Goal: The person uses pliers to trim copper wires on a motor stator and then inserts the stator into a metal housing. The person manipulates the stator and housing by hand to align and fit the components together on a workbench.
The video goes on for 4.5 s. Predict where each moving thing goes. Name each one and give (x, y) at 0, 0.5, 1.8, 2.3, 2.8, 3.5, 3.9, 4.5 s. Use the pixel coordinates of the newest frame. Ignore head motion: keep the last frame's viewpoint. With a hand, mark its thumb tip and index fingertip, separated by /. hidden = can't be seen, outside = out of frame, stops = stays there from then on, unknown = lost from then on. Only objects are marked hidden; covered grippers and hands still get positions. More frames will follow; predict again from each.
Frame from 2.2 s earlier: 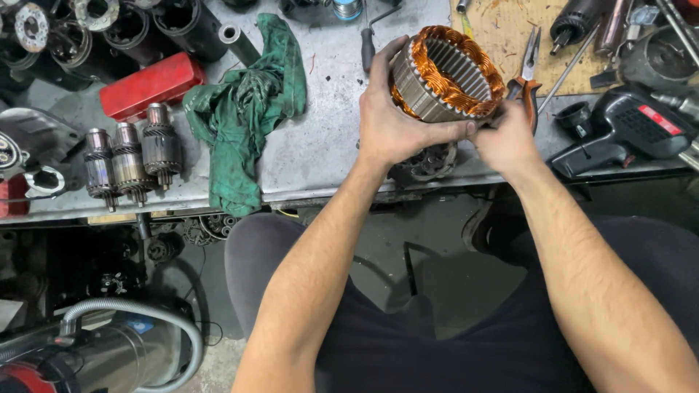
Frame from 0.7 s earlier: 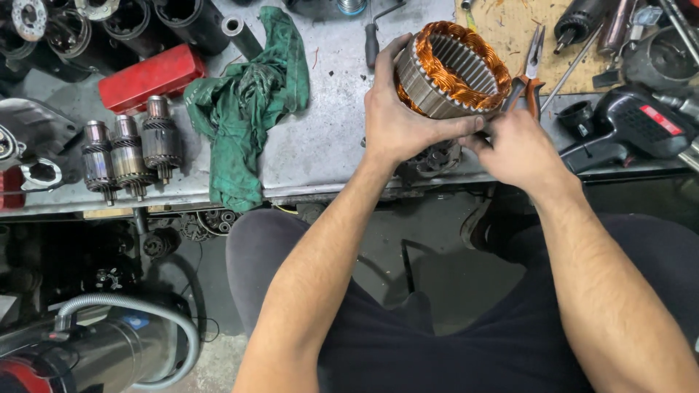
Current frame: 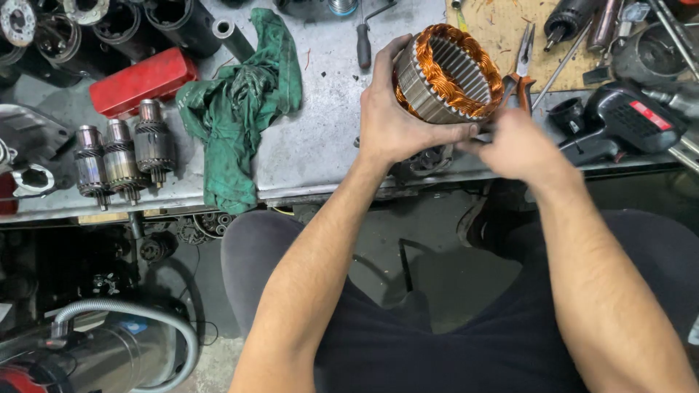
copper-wound motor stator: (447, 75) (440, 67) (444, 81) (445, 83) (441, 87) stops
left hand: (470, 128)/(405, 37) (457, 121)/(402, 32) (403, 89)/(406, 87) (401, 91)/(402, 87) (397, 100)/(396, 94) (390, 109)/(387, 100) (379, 101)/(392, 87) (364, 102)/(383, 84)
right hand: (468, 151)/(469, 127) (466, 118)/(468, 67) (472, 119)/(484, 103) (473, 119)/(483, 103) (472, 121)/(482, 104) (468, 122)/(477, 103) stops

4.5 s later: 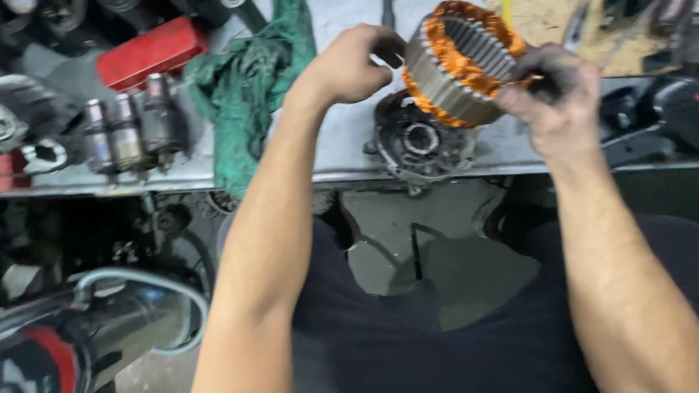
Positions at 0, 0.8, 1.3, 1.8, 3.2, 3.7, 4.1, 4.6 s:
copper-wound motor stator: (464, 64) (452, 60) (449, 59) (444, 56) (445, 58) (448, 59) (448, 66) (446, 74)
round metal housing: (424, 138) (424, 138) (424, 138) (424, 138) (424, 138) (408, 139) (419, 137) (419, 141)
left hand: (377, 75)/(400, 54) (435, 142)/(443, 127) (447, 147)/(459, 135) (447, 136)/(457, 126) (365, 107)/(369, 97) (377, 110)/(381, 106) (385, 117)/(386, 105) (377, 110)/(389, 94)
right hand: (500, 101)/(508, 76) (492, 88)/(501, 69) (486, 83)/(498, 67) (477, 72)/(490, 55) (483, 77)/(494, 58) (483, 79)/(498, 60) (483, 96)/(499, 69) (476, 107)/(495, 73)

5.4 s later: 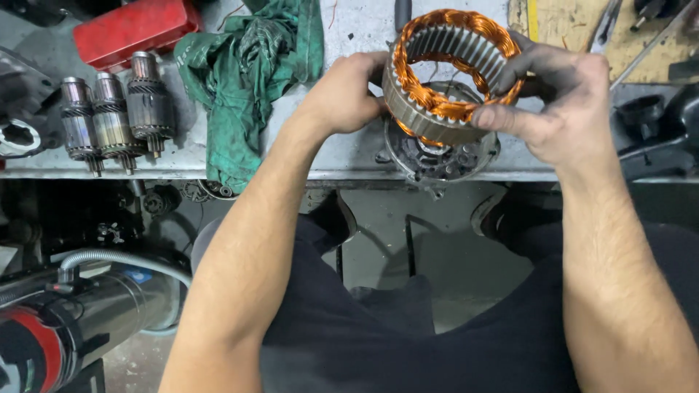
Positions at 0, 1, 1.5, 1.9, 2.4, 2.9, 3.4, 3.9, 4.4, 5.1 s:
copper-wound motor stator: (451, 76) (459, 106) (468, 114) (472, 121) (462, 113) (453, 124) (459, 120) (469, 117) (477, 113) (471, 117)
round metal housing: (442, 144) (455, 91) (452, 98) (455, 96) (474, 56) (472, 68) (469, 68) (466, 75) (465, 75) (480, 52)
left hand: (385, 104)/(395, 79) (390, 125)/(405, 102) (399, 86)/(396, 84) (406, 100)/(412, 89) (406, 71)/(412, 44) (404, 97)/(411, 44) (404, 91)/(415, 44) (410, 85)/(417, 38) (409, 87)/(421, 35) (399, 115)/(409, 49)
right hand: (478, 124)/(500, 86) (476, 180)/(502, 129) (487, 191)/(514, 143) (492, 197)/(516, 143) (472, 184)/(500, 135) (467, 187)/(491, 145) (474, 188)/(502, 140) (486, 188)/(518, 138) (496, 194)/(521, 134) (485, 191)/(506, 140)

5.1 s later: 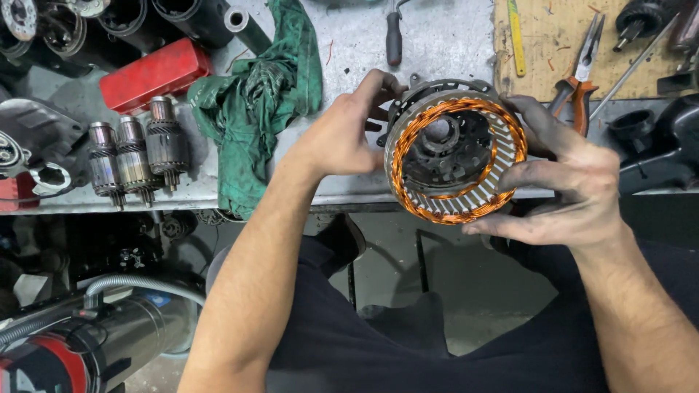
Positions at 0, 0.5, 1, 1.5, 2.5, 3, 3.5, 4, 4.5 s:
copper-wound motor stator: (457, 158) (450, 158) (465, 139) (517, 138) hidden hidden hidden (605, 167) (538, 151)
round metal housing: (441, 130) (443, 128) (445, 118) (443, 141) (489, 122) (447, 144) (494, 129) (522, 118) (450, 86)
left hand: (388, 154)/(394, 94) (387, 135)/(401, 95) (390, 132)/(400, 101) (417, 108)/(433, 96) (468, 95)/(466, 70) (412, 46)/(445, 102) (438, 153)/(439, 54) (456, 178)/(473, 16) (430, 186)/(416, 33)
right hand: (475, 229)/(491, 182) (468, 224)/(490, 187) (488, 206)/(521, 134) (509, 205)/(567, 76) unknown

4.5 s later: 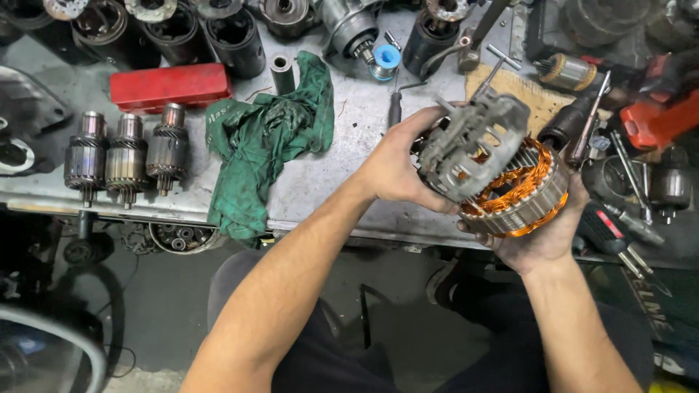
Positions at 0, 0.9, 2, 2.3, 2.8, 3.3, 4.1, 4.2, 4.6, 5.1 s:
copper-wound motor stator: (516, 191) (564, 204) (592, 189) (580, 187) (578, 178) (579, 181) (512, 176) (495, 174) (479, 136) (500, 138)
round metal housing: (472, 147) (453, 146) (408, 156) (386, 167) (408, 162) (415, 173) (440, 204) stops
left hand: (449, 206)/(455, 116) (435, 205)/(434, 114) (419, 161)/(389, 128) (390, 132)/(344, 157) (402, 176)/(388, 193) (389, 166)/(368, 165) (482, 248)/(501, 117) (476, 238)/(489, 115) (476, 166)/(440, 82) (473, 138)/(475, 74)
right hand: (573, 171)/(503, 146) (641, 183)/(549, 162) (676, 187)/(567, 138) (658, 182)/(559, 140) (657, 178)/(558, 138) (650, 179)/(561, 132) (479, 224)/(546, 129) (471, 223)/(524, 126) (512, 150)/(567, 86) (551, 154)/(532, 139)

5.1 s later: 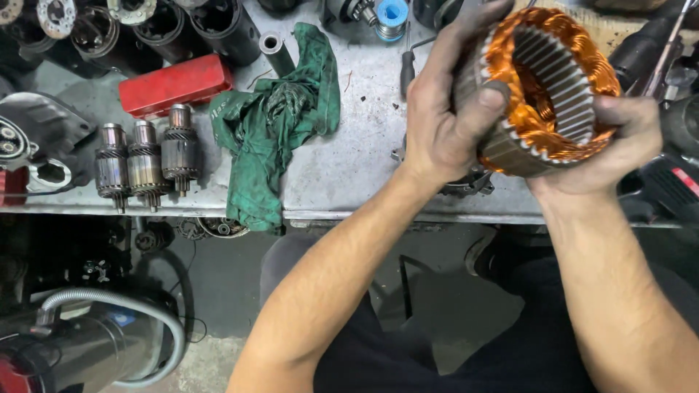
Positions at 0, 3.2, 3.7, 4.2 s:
copper-wound motor stator: (537, 92) hidden hidden (549, 127)
round metal housing: (459, 181) (475, 149) (475, 150) (470, 145)
left hand: (492, 101)/(497, 9) (427, 148)/(424, 131) (429, 149)/(426, 133) (433, 145)/(426, 132)

